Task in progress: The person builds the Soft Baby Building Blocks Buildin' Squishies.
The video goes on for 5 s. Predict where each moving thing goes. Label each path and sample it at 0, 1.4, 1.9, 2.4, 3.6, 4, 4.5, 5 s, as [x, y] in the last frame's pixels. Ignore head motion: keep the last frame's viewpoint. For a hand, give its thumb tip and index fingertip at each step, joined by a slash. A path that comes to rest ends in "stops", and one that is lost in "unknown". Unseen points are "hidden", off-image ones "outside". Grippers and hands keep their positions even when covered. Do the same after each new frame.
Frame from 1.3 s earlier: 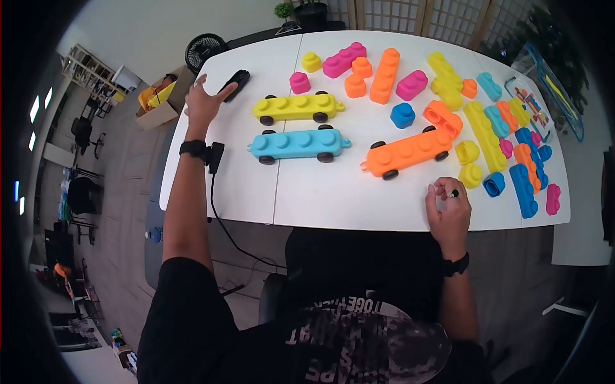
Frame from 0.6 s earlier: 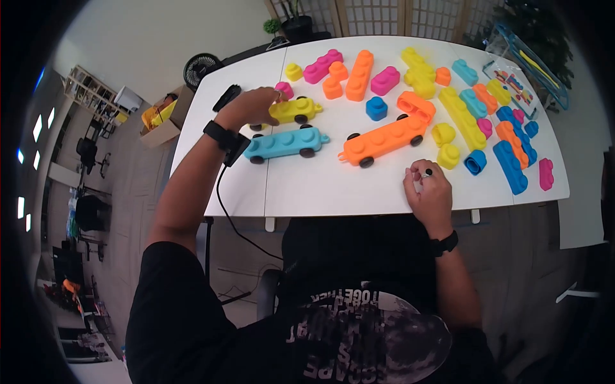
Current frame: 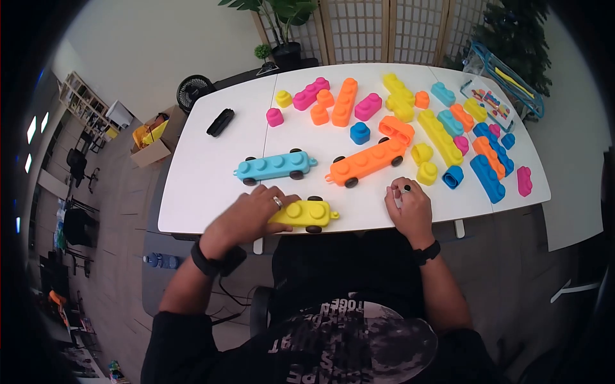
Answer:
yellow wheeled wagon base: [293, 213] [293, 207] [303, 208] [308, 208] [309, 213] [315, 212] stops
pink three-stud block: [310, 93] [274, 84] [297, 199] [314, 200] [319, 198] [323, 197] stops
pink one-stud block: [275, 117] [275, 117] [275, 117] [275, 117] [277, 197] [287, 197] stops
left hand: [288, 232]/[296, 196] [264, 221]/[254, 194] [283, 219]/[271, 190] [290, 227]/[276, 187] [290, 211]/[275, 188] [301, 213]/[286, 189] [307, 217]/[291, 190] [310, 218]/[294, 189]
right hand: [389, 191]/[393, 190] [286, 88]/[285, 75] [309, 205]/[296, 190] [323, 213]/[309, 191] [331, 212]/[315, 194] [333, 211]/[318, 191] [335, 213]/[321, 189] [337, 214]/[323, 190]

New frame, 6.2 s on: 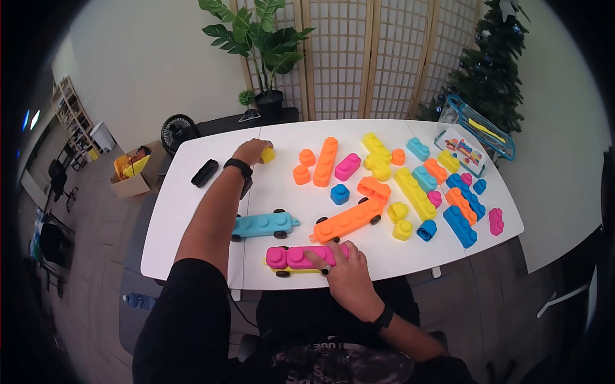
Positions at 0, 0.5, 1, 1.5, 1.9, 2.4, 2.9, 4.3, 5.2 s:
yellow wheeled wagon base: [304, 270] [306, 272] [306, 274] [308, 272] [311, 272] [314, 269] [316, 270] [292, 271] [293, 270]
yellow one-stud block: [267, 154] [266, 201] [286, 256] [292, 253] [293, 253] [293, 252] [294, 252] [272, 252] [273, 252]
light blue two-stud block: [424, 178] [424, 178] [424, 178] [424, 178] [424, 178] [424, 178] [402, 163] [308, 255] [308, 255]
orange one-stud block: [302, 175] [302, 175] [302, 175] [302, 175] [302, 175] [302, 175] [302, 175] [298, 172] [292, 246]
left hand: [260, 165]/[271, 150] [272, 221]/[259, 192] [292, 274]/[282, 242] [299, 270]/[290, 248] [302, 270]/[299, 238] [303, 269]/[296, 248] [304, 270]/[298, 248] [280, 271]/[274, 247] [279, 271]/[274, 248]
right hand: [334, 271]/[307, 249] [321, 273]/[326, 234] [337, 271]/[339, 242] [342, 267]/[335, 244] [341, 267]/[334, 243] [423, 179]/[428, 168] [406, 174]/[407, 155] [299, 169]/[296, 165] [310, 151]/[304, 146]

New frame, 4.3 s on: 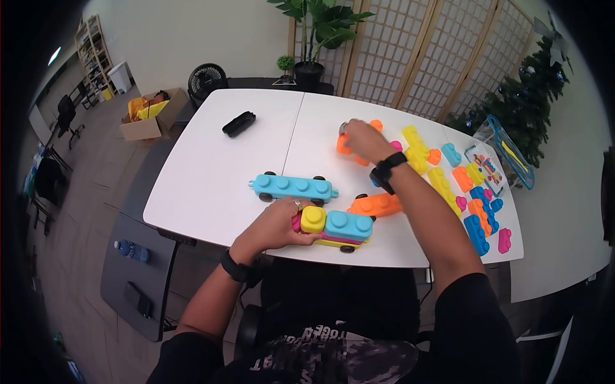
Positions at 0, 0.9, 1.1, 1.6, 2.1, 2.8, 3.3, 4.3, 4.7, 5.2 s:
yellow wheeled wagon base: [330, 243] [329, 242] [329, 241] [332, 241] [332, 244] [340, 241] [333, 243] [295, 231] [281, 231] [272, 222]
pink three-stud block: [336, 239] [336, 239] [336, 239] [336, 239] [336, 239] [331, 237] [325, 239] [299, 227] [287, 229] [281, 219]
yellow one-stud block: [312, 219] [311, 220] [311, 220] [315, 217] [315, 218] [321, 215] [303, 214] [269, 211] [254, 207] [252, 189]
light blue two-stud block: [348, 226] [348, 226] [348, 226] [348, 226] [348, 226] [351, 234] [344, 237] [302, 222] [288, 223] [282, 213]
orange one-stud block: [344, 145] [340, 216] [340, 216] [340, 216] [340, 216] [335, 214] [329, 217] [290, 205] [275, 204] [272, 191]
orange one-stud block: hidden [351, 134] [349, 128] [367, 216] [368, 220] [363, 220] [357, 224] [316, 204] [302, 207] [294, 201]
light blue wheeled wagon base: [293, 188] [293, 188] [293, 188] [293, 188] [293, 188] [293, 188] [293, 188] [293, 188] [292, 187] [358, 201]
left hand: [318, 241]/[314, 215] [315, 241]/[313, 215] [314, 240]/[311, 215] [320, 240]/[318, 216] [314, 249]/[311, 179] [339, 245]/[340, 209] [322, 244]/[329, 218] [288, 238]/[275, 195] [272, 236]/[261, 199] [259, 222]/[260, 185]
right hand: [347, 142]/[344, 137] [358, 128]/[352, 121] [354, 124]/[355, 123] [372, 223]/[373, 209] [382, 240]/[421, 184] [379, 273]/[386, 239] [377, 271]/[386, 237] [385, 169]/[393, 152] [299, 199]/[294, 179] [366, 219]/[360, 189]

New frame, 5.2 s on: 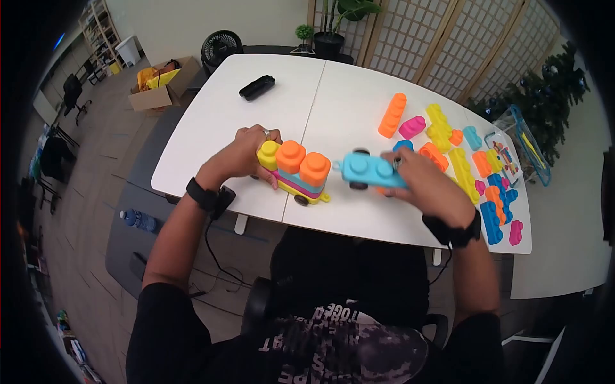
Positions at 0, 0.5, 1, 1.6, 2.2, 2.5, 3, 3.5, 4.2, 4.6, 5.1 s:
yellow wheeled wagon base: [289, 189] [307, 190] [313, 187] [341, 194] [341, 189] [337, 185] [337, 183] [335, 179] [334, 181] [331, 173] [329, 170]
pink three-stud block: [297, 187] [316, 191] [323, 189] hidden hidden hidden hidden hidden hidden hidden hidden
pink one-stud block: hidden hidden hidden [313, 138] [321, 128] [317, 123] [317, 123] [314, 119] [309, 120] [309, 114] [306, 113]
yellow one-stud block: [269, 154] [296, 152] [306, 147] hidden hidden hidden hidden hidden hidden hidden hidden
light blue two-stud block: [300, 180] [322, 186] [327, 187] [337, 186] [348, 184] [343, 182] [343, 179] [342, 173] [337, 173] [334, 166] [333, 163]
orange one-stud block: [290, 156] [316, 158] [322, 156] [343, 156] [341, 148] [341, 144] [339, 138] [338, 133] [334, 131] [332, 127] [331, 126]
orange one-stud block: [314, 168] [338, 175] [339, 176] [357, 179] [355, 172] [349, 168] [349, 164] [347, 157] [345, 156] [343, 152] [342, 148]
light blue wheeled wagon base: [382, 173] [387, 214] [388, 217] [388, 213] [386, 205] [384, 203] [385, 203] [379, 201] [382, 202] [375, 199] [385, 194]
left hand: [275, 189]/[278, 150] [301, 190]/[311, 153] [304, 184]/[323, 116] [364, 195]/[368, 156] [354, 191]/[356, 162] [345, 189]/[353, 155] [347, 188]/[355, 151] [344, 180]/[352, 146] [348, 180]/[349, 146] [342, 177]/[345, 139] [333, 175]/[348, 133]
right hand: [389, 192]/[385, 160] [390, 229]/[392, 199] [387, 232]/[389, 203] [389, 226]/[391, 198] [391, 221]/[397, 185] [411, 224]/[418, 190] [432, 218]/[421, 197] [417, 214]/[418, 194] [396, 216]/[373, 196] [388, 215]/[369, 189] [433, 209]/[426, 177]

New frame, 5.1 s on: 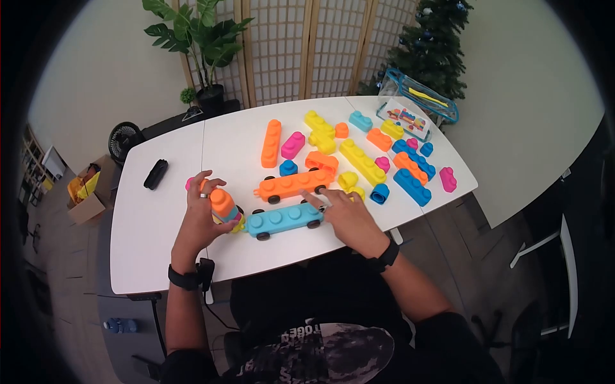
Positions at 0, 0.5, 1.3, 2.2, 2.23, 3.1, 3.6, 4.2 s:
yellow wheeled wagon base: [227, 223] [218, 220] [209, 212] stops
dark blue one-stud block: [288, 168] [288, 168] [253, 212] [255, 220] stops
left hand: [231, 226]/[223, 186] [233, 232]/[198, 180] [242, 238]/[225, 247] [244, 238]/[229, 247] [244, 238]/[229, 247] [262, 231]/[255, 209] [259, 231]/[240, 205] [256, 233]/[244, 212]
right hand: [330, 211]/[305, 189] [379, 176]/[374, 156] [263, 206]/[249, 204] [263, 220]/[257, 215] [263, 221]/[256, 215] [306, 226]/[300, 206] [309, 224]/[306, 203] [361, 149]/[363, 140]

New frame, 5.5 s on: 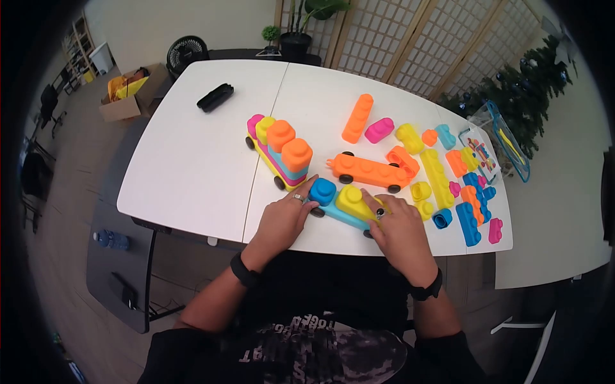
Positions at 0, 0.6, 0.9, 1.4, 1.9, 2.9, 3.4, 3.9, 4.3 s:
dark blue one-stud block: [323, 191] [318, 190] [318, 189] [318, 190] [321, 190] [306, 195] [316, 198] [314, 197] [309, 196]
pink two-stud block: [380, 130] [380, 130] [380, 130] [380, 130] [375, 116] [334, 189] stops
pink two-stud block: [495, 230] [495, 230] [495, 230] [495, 230] [495, 231] [495, 231] [461, 211] [379, 211] [378, 210]
left hand: [315, 204]/[315, 177] [311, 204]/[311, 177] [317, 203]/[312, 173] [317, 204]/[313, 176] [319, 205]/[314, 176] [307, 199]/[302, 177] [318, 202]/[311, 178] stops
right hand: [370, 223]/[366, 191] [374, 229]/[360, 192] [373, 229]/[361, 192] [422, 151]/[419, 143] [375, 130]/[387, 117] [497, 215]/[504, 209] [458, 221]/[465, 192] [377, 225]/[374, 188] [376, 228]/[373, 188]

